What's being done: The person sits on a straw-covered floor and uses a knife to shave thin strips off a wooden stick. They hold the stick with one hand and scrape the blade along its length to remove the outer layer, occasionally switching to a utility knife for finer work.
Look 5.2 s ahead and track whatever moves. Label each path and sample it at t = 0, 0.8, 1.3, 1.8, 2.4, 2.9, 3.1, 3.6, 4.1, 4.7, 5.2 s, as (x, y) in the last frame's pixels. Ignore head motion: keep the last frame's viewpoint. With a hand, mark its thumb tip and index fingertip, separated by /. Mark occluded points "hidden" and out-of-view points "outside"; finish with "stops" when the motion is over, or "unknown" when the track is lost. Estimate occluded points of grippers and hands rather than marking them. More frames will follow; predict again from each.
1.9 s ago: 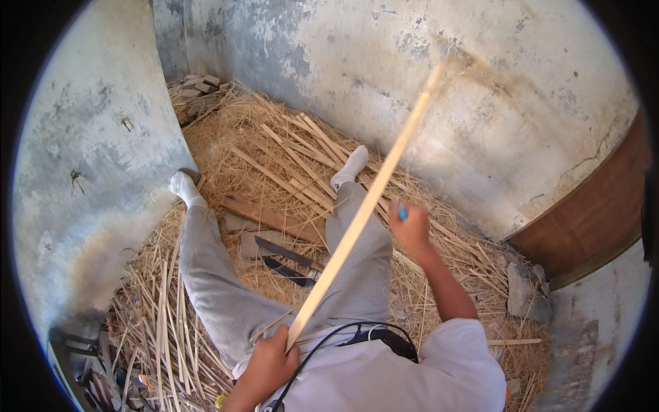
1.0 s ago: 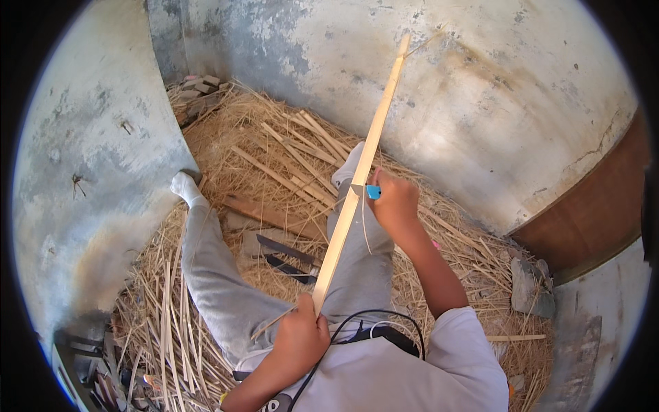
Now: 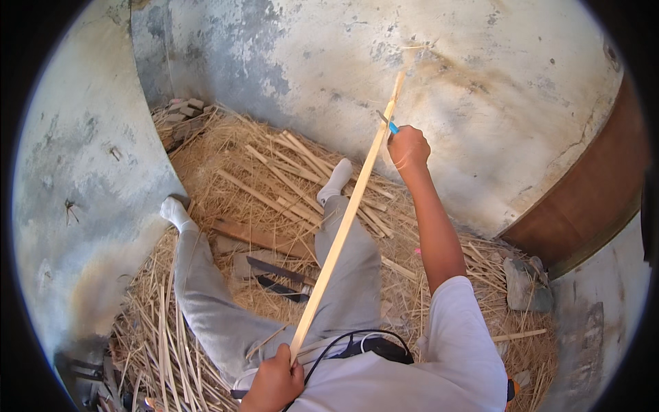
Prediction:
long bamboo stick: (349, 216) (325, 233) (303, 235) (229, 223) (242, 253) (200, 357) (180, 342) (171, 304) (186, 220) (214, 179) (207, 162)
blue utility knife: (393, 128) (356, 185) (349, 199) (315, 319) hidden hidden hidden hidden hidden hidden hidden
black kitchen knife: (284, 290) (284, 290) (284, 290) (284, 290) (282, 286) (289, 292) (279, 294) (269, 274) (257, 267) (262, 253) (264, 251)
left hand: (299, 363)/(291, 361) (285, 372)/(274, 373) (273, 370)/(262, 370) (261, 349)/(255, 354) (254, 355)/(235, 330) outside/(211, 366) (192, 360)/(175, 332) (61, 205)/(99, 195) (120, 74)/(146, 107) (168, 30)/(178, 64) (163, 38)/(169, 69)
right hand: (397, 140)/(398, 141) (362, 180)/(363, 179) (329, 203)/(332, 207) (304, 306)/(312, 298) (306, 293)/(307, 287) (323, 272)/(328, 265) (326, 268)/(334, 259) (338, 258)/(354, 251) (261, 262)/(276, 271) (264, 259)/(272, 266) (263, 258)/(272, 267)

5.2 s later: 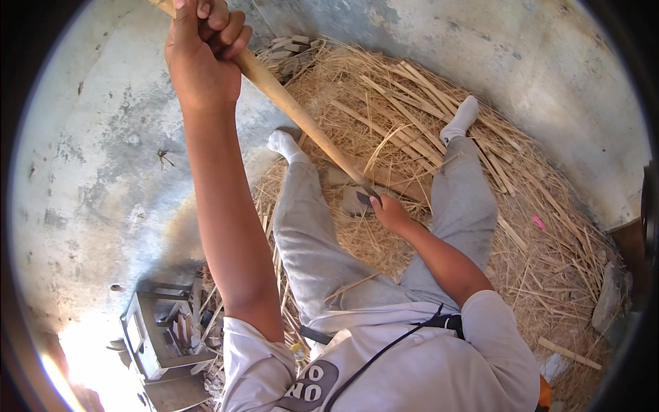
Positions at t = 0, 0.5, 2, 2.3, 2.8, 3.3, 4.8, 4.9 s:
long bamboo stick: (283, 99) (271, 102) (267, 128) (266, 131) (271, 124) (263, 138) (274, 119) (274, 116)
black kitchen knife: (371, 192) (368, 182) (379, 199) (377, 204) (389, 210) (388, 212) (383, 204) (385, 201)
left hand: outside/(206, 15) (165, 8)/(190, 27) (104, 55)/(139, 69) (134, 57)/(166, 66) (135, 56)/(160, 56) (124, 79)/(147, 83) (137, 41)/(168, 59) (143, 38)/(171, 56)
right hand: (371, 197)/(381, 207) (377, 191)/(378, 207) (375, 200)/(381, 211) (377, 209)/(384, 218) (386, 217)/(396, 218) (385, 218)/(393, 228) (380, 199)/(384, 212) (379, 199)/(384, 212)

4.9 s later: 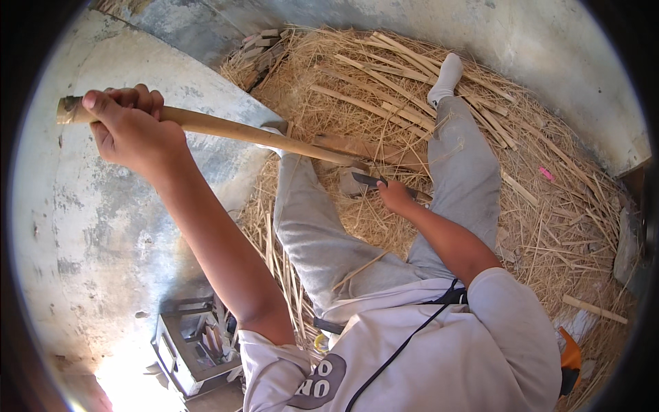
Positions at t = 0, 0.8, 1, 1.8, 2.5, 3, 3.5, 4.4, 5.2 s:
long bamboo stick: (227, 129) (241, 107) (249, 108) (237, 113) (189, 139) (189, 142) (194, 137) (179, 149) (213, 149)
black kitchen knife: (376, 180) (368, 171) (368, 177) (363, 184) (294, 79) (336, 50) (339, 94) (279, 138) (320, 173)
left hand: (89, 102)/(118, 107) (116, 47)/(140, 59) (113, 52)/(139, 65) (107, 63)/(132, 73) (62, 83)/(96, 91) (72, 80)/(113, 83) (66, 75)/(119, 70) unknown
right hand: (372, 179)/(380, 191) (365, 176)/(369, 187) (362, 181)/(371, 190) (361, 188)/(366, 198) (312, 129)/(316, 161) (326, 126)/(328, 166) (319, 161)/(327, 178) (291, 147)/(311, 174) (317, 184)/(329, 209)

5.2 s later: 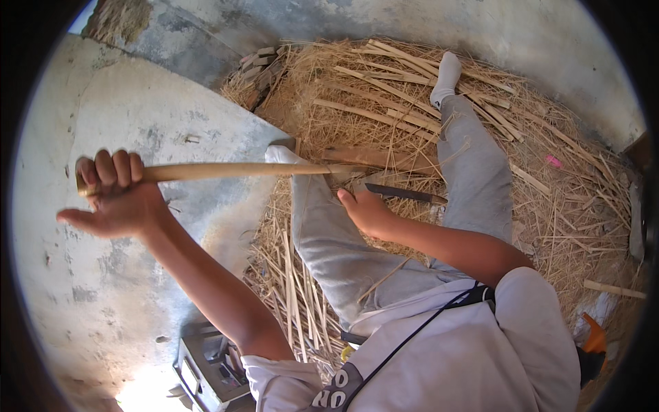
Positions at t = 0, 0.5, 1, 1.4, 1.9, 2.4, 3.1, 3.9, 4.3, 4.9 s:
long bamboo stick: (227, 169) (207, 194) (221, 198) (234, 191) (254, 181) (196, 183) (202, 262) (206, 187) (206, 182) (186, 171)
black kitchen knife: (336, 185) (304, 198) (258, 216) (256, 213) (334, 180) (306, 181) (286, 189) (276, 181) (185, 205) (54, 227)
left hand: (54, 221)/(97, 181) (68, 264)/(100, 221) (73, 293)/(101, 233) (70, 298)/(99, 230) (73, 326)/(103, 216) (46, 192)/(80, 120) unknown
right hand: (333, 196)/(348, 221) (297, 230)/(312, 249) (300, 238)/(316, 255) (294, 235)/(318, 263) (337, 192)/(352, 229) (341, 203)/(368, 256) (325, 191)/(372, 252) (289, 172)/(366, 244) (214, 208)/(352, 301) (69, 288)/(326, 328)

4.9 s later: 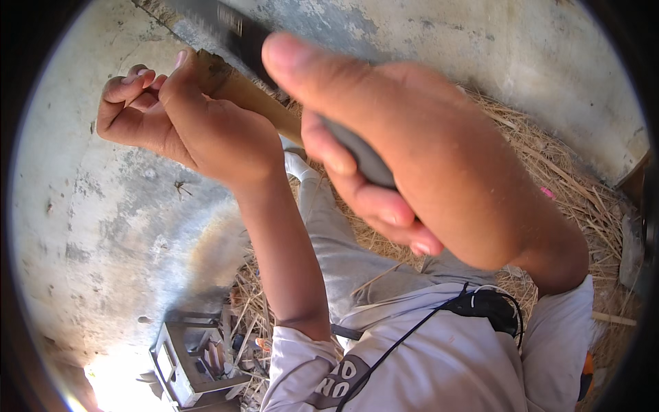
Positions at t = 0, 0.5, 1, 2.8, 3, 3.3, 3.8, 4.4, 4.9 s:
long bamboo stick: (270, 110) (275, 112) (265, 116) (242, 139) (213, 161) (232, 150) (210, 178) (228, 157) (198, 179)
black kitchen knife: (263, 57) (256, 49) (243, 77) (280, 52) (240, 50) (266, 17) (228, 23) (232, 23) (193, 57)
right hand: (270, 76)/(370, 188) (277, 47)/(375, 173) (286, 71)/(378, 199) (351, 44)/(461, 181) (292, 35)/(451, 166) outside/(495, 121) outside/(474, 104) (272, 0)/(459, 84) (225, 31)/(437, 102)

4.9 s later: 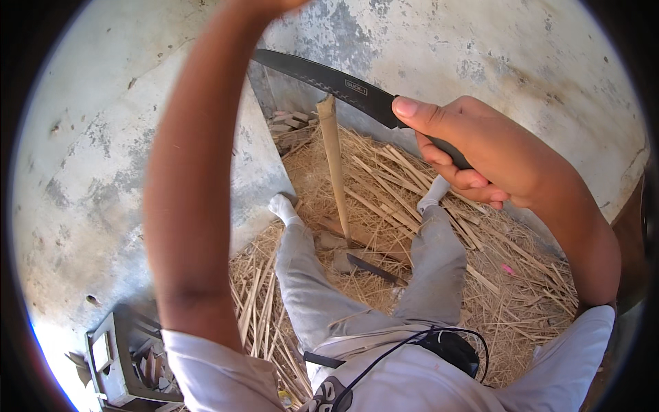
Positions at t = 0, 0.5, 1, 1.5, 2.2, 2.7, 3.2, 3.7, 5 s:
long bamboo stick: (335, 165) (340, 162) (336, 161) (328, 154) (325, 159) (353, 150) (376, 150) (391, 150) (300, 176)
black kitchen knife: (374, 103) (383, 96) (381, 94) (369, 92) (363, 95) (400, 83) (424, 85) (449, 95) (374, 206)
right hand: (405, 108)/(462, 168) (407, 93)/(462, 154) (406, 90)/(460, 149) (390, 91)/(447, 147) (387, 97)/(456, 149) (424, 81)/(469, 137) (453, 75)/(487, 113) (469, 106)/(498, 136) (372, 230)/(373, 240)

